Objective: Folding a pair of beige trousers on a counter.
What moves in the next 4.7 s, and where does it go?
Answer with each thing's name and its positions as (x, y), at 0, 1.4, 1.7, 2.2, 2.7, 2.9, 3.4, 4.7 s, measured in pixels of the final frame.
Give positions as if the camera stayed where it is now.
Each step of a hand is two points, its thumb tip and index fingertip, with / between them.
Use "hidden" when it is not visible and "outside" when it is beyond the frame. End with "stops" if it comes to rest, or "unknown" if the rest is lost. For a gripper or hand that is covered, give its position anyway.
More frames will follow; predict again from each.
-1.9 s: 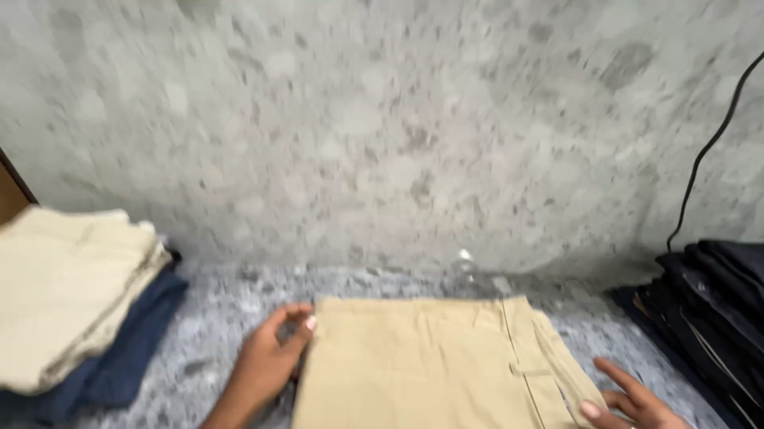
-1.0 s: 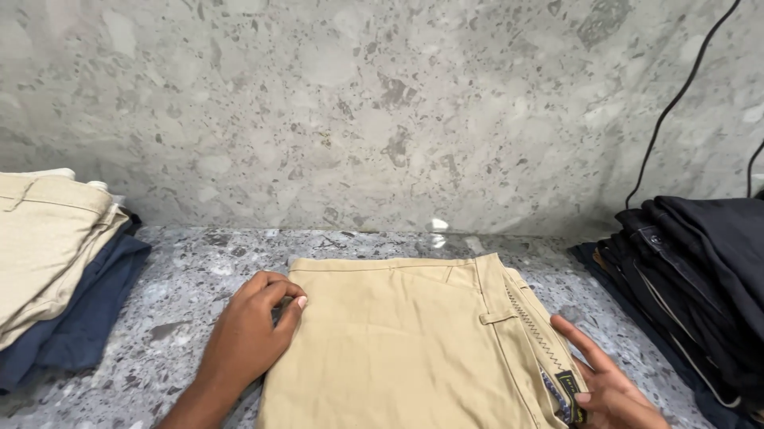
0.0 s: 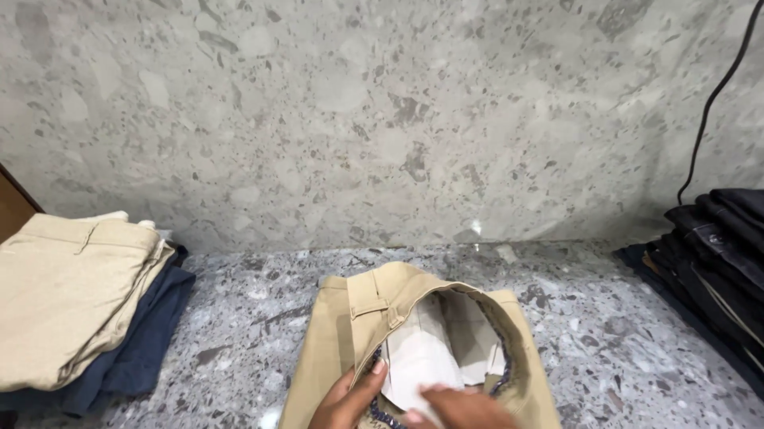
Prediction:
beige trousers: (418, 355) (435, 371) (435, 371) (434, 372) (435, 371) (435, 371) (435, 371) (417, 306)
left hand: (377, 374)/(384, 361) outside outside outside outside outside outside (402, 306)/(395, 268)
right hand: (427, 415)/(433, 388) (551, 419)/(555, 363) (552, 405)/(556, 362) (555, 399)/(557, 360) (555, 399)/(553, 363) (555, 399)/(552, 365) (554, 397)/(551, 362) (453, 296)/(441, 260)

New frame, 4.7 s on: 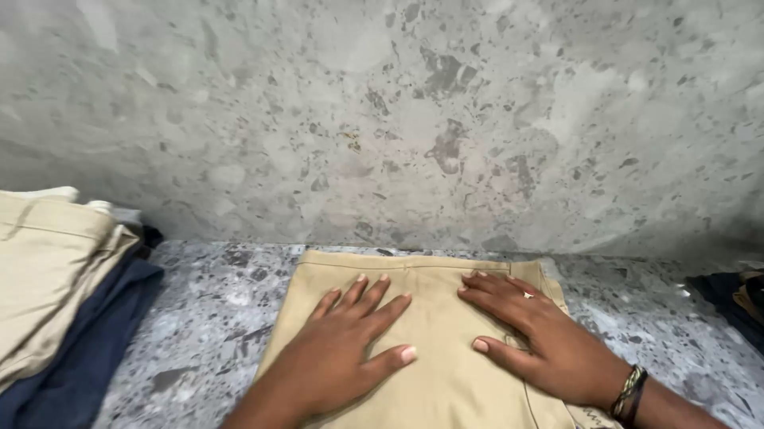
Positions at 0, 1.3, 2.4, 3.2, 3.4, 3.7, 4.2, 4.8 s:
beige trousers: (430, 348) (430, 348) (444, 327) (424, 322) (431, 326) stops
left hand: (410, 354)/(402, 295) (391, 333)/(368, 271) (352, 323)/(357, 295) (371, 323)/(384, 306) (364, 324)/(377, 306) (353, 337)/(367, 314) (347, 343)/(378, 308) (327, 353)/(336, 309)
right hand: (476, 343)/(463, 289) (433, 362)/(430, 283) (509, 272)/(530, 247) (466, 298)/(450, 268) (469, 278)/(492, 215) (472, 288)/(472, 222) (485, 312)/(473, 270) (529, 290)/(516, 236)

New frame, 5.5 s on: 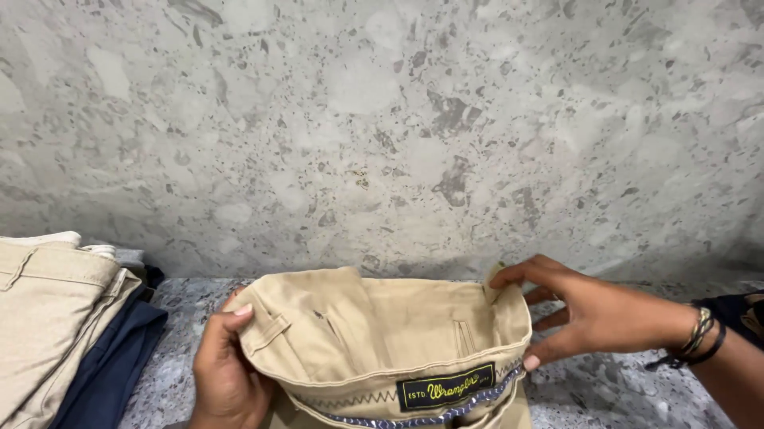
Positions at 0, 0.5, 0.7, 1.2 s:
left hand: (240, 308)/(269, 280) (250, 298)/(268, 290) (252, 299)/(268, 296) (251, 304)/(261, 308)
right hand: (524, 357)/(489, 287) (494, 416)/(449, 333) (483, 412)/(446, 346) (470, 406)/(449, 376)

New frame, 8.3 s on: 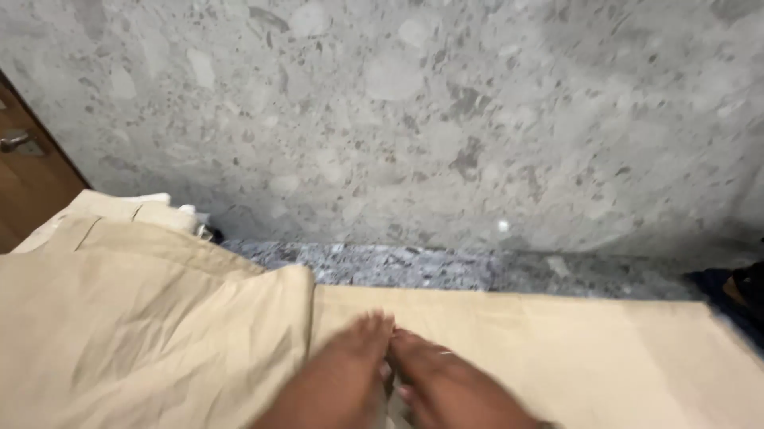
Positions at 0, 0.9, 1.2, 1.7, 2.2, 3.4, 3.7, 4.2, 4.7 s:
right hand: (415, 390)/(404, 342) (645, 361)/(667, 317) (459, 379)/(449, 330) (622, 332)/(638, 289) (642, 330)/(658, 288) (648, 384)/(665, 324) (653, 378)/(670, 325) stops

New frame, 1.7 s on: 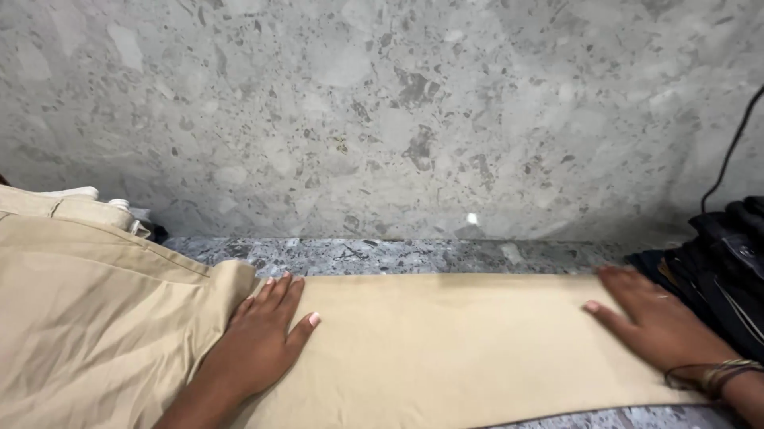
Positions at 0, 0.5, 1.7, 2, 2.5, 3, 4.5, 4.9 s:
left hand: (312, 318)/(298, 278) (311, 331)/(300, 288) (320, 339)/(318, 294) (319, 340)/(317, 295) (321, 341)/(318, 296) (321, 341)/(318, 294) (382, 381)/(383, 338) (408, 424)/(417, 378)
right hand: (584, 310)/(599, 270) (602, 308)/(617, 269) (606, 357)/(622, 302) (610, 351)/(627, 303) (612, 351)/(624, 301) (615, 355)/(626, 303) (515, 400)/(497, 347) (484, 421)/(450, 370)

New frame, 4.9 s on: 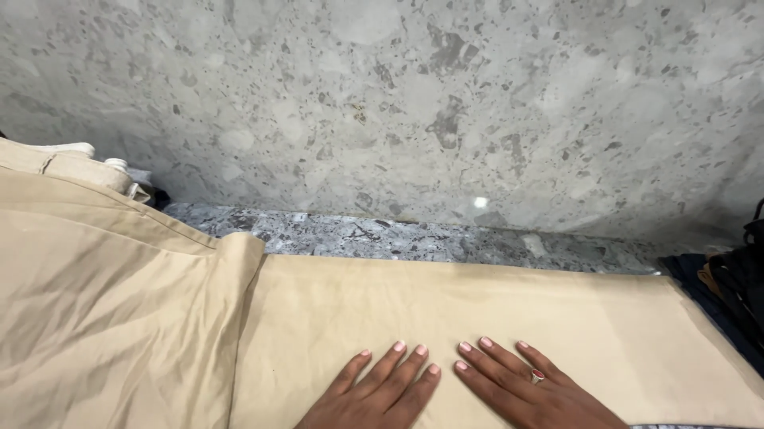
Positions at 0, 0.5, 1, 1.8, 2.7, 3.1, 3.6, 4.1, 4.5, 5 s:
left hand: (416, 417)/(427, 369) outside/(395, 404) unknown
right hand: (496, 419)/(463, 364) (471, 367)/(459, 341) (466, 354)/(444, 307) (465, 359)/(444, 311) (469, 398)/(464, 295) (564, 310)/(586, 259) (350, 340)/(362, 277) (534, 302)/(554, 253) (610, 297)/(640, 262) (372, 415)/(343, 357)

